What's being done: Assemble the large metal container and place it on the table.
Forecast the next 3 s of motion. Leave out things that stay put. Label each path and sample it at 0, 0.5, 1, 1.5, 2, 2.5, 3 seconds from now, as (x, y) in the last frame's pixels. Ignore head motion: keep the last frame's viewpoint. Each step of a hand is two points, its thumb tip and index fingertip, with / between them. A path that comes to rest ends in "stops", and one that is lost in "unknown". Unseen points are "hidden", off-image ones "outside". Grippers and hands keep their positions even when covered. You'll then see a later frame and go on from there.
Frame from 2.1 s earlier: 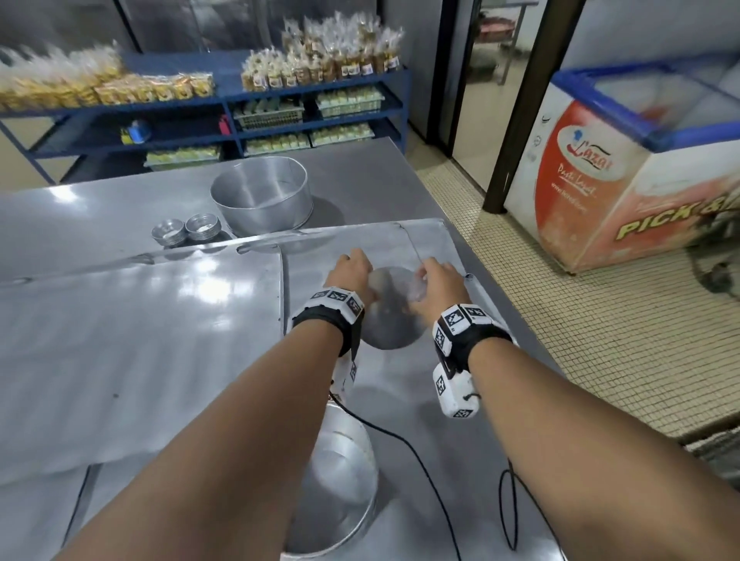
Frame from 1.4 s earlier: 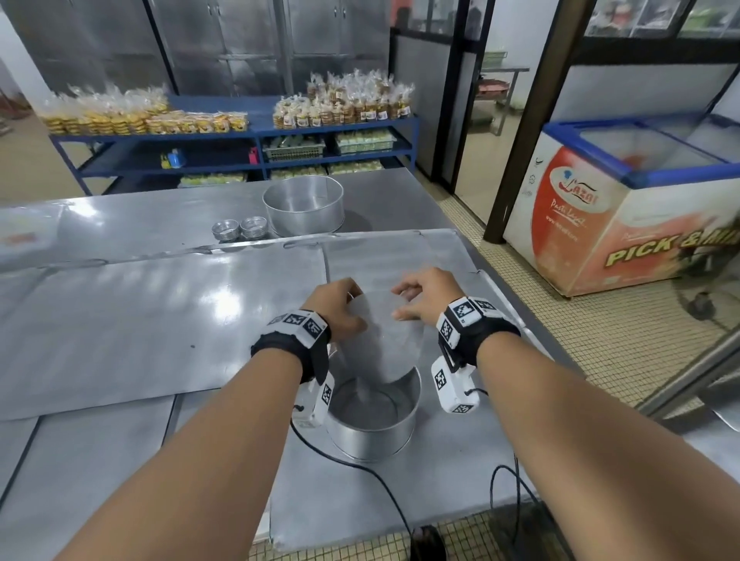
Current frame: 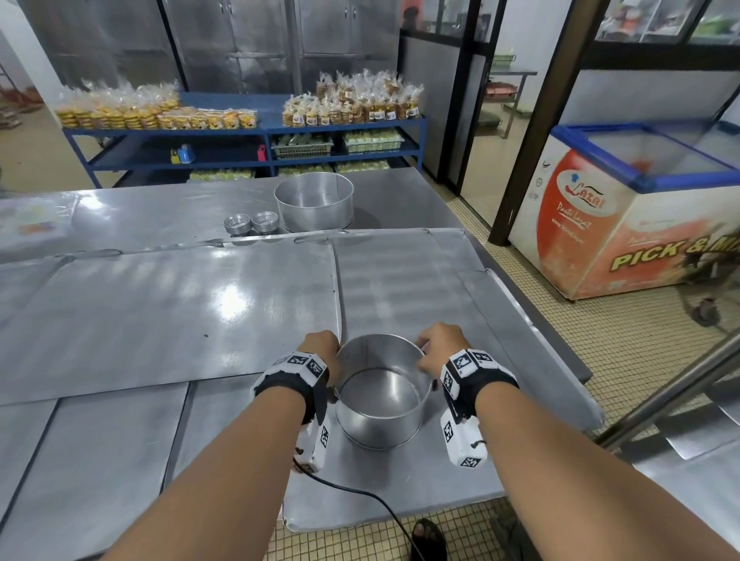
round metal base disc: (379, 394) (394, 320) (409, 251) (399, 208) (389, 198) (388, 200) hidden
round metal cake tin ring: (380, 390) (393, 319) (409, 260) (398, 213) (388, 195) (387, 200) (386, 201)
left hand: (336, 362)/(334, 360) (352, 307)/(358, 296) (392, 276)/(385, 272) (384, 231)/(383, 224) (381, 206)/(377, 209) (379, 199)/(375, 204) (370, 210)/(367, 215)
right hand: (425, 368)/(411, 358) (428, 314)/(427, 305) (441, 275)/(440, 260) (418, 225)/(419, 215) (404, 207)/(405, 205) (399, 197)/(406, 202) (392, 205)/(401, 208)

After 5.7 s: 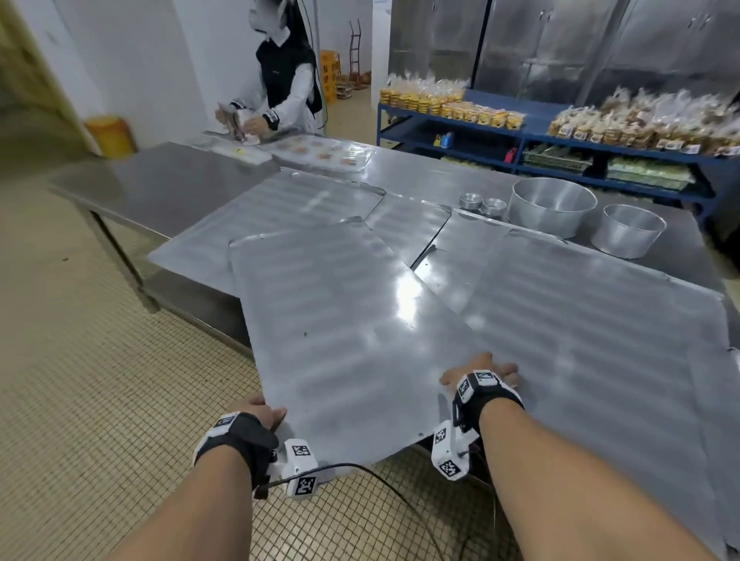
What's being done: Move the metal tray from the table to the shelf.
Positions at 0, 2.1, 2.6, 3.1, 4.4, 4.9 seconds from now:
flat metal tray with dark speck: (341, 330) (233, 242) (250, 223) (241, 211) (213, 209) (185, 243)
left hand: (281, 416)/(270, 409) (183, 282)/(166, 286) unknown
right hand: (451, 384)/(484, 372) (289, 287)/(304, 297) (281, 269)/(307, 289) (270, 275)/(291, 294) (243, 270)/(248, 277) (213, 308)/(244, 330)

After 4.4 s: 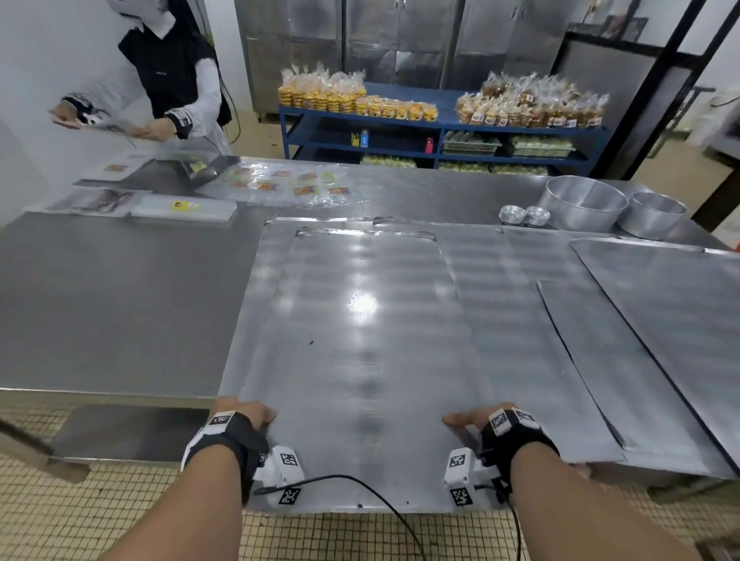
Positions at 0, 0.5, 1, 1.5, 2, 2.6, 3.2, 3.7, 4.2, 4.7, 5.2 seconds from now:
flat metal tray with dark speck: (368, 347) (400, 420) (409, 470) (399, 454) (399, 457) (500, 511) outside outside outside outside outside
right hand: (452, 423)/(480, 433) (495, 520)/(527, 519) outside (490, 464)/(537, 480) (497, 466)/(537, 491) outside outside outside outside outside outside

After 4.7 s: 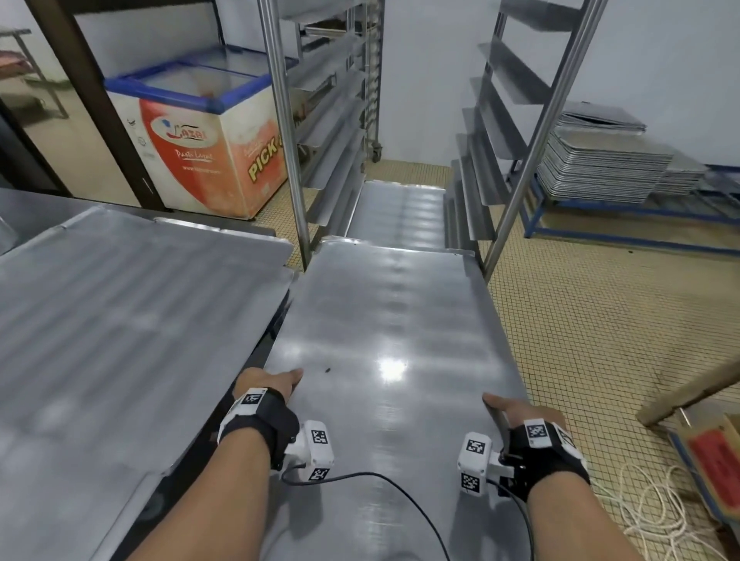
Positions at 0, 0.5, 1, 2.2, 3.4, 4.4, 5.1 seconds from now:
flat metal tray with dark speck: (393, 370) (395, 315) (396, 295) (401, 250) (396, 240) (402, 203) (405, 189)
left hand: (304, 369)/(269, 383) (323, 318)/(294, 335) (332, 299)/(309, 316) (336, 254)/(313, 266) (355, 346)/(363, 302) (360, 287)/(371, 252) (363, 265)/(372, 234)
right hand: (476, 397)/(507, 421) (463, 333)/(494, 358) (456, 316)/(480, 345) (454, 264)/(480, 281) (406, 335)/(429, 309) (444, 287)/(430, 256) (441, 266)/(427, 239)

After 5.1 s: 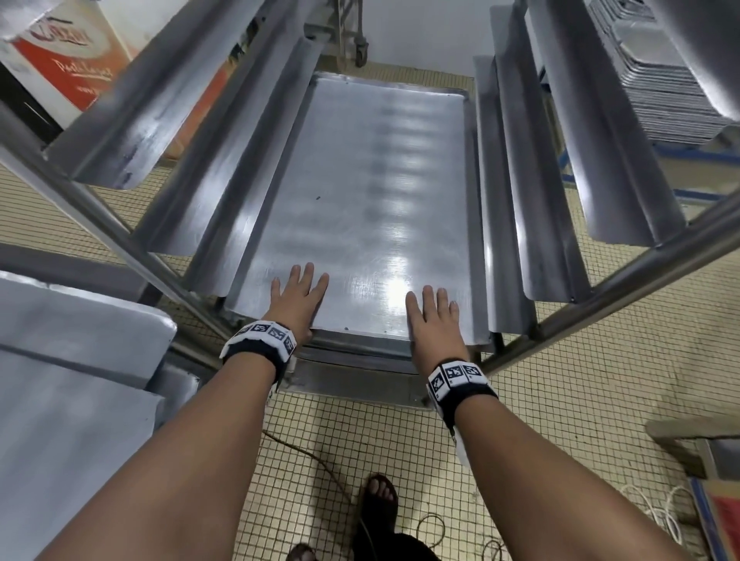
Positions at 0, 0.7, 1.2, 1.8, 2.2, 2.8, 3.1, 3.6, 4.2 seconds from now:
flat metal tray with dark speck: (376, 201) (321, 273) stops
flat metal tray: (58, 440) (58, 440) outside outside outside outside outside (37, 518) (80, 531)
left hand: (306, 332)/(322, 274) (268, 401)/(267, 362) outside outside outside outside outside outside outside
right hand: (433, 338)/(412, 290) (393, 397)/(391, 366) (108, 498)/(126, 446) (37, 478)/(78, 451) (29, 450)/(77, 385) outside/(21, 526) outside/(57, 555) outside unknown

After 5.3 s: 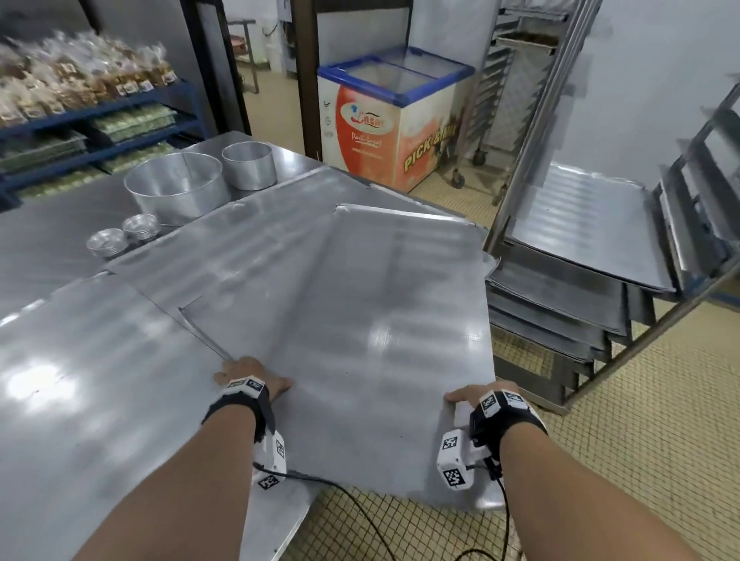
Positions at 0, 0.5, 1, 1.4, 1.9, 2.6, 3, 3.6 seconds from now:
flat metal tray: (387, 335) (397, 338) (397, 336) (370, 314) (336, 282) (332, 283) (333, 282) (340, 267)
left hand: (294, 383)/(256, 381) (287, 447)/(251, 453) (293, 432)/(261, 443) (269, 393)/(239, 387) (229, 331)/(212, 333) (231, 342)/(216, 348) unknown
right hand: (450, 398)/(472, 397) (452, 392)/(472, 387) (465, 394)/(481, 398) (417, 364)/(447, 378) (368, 337)/(405, 349) (358, 340)/(388, 349) (384, 335)/(408, 342) (378, 340)/(388, 337)

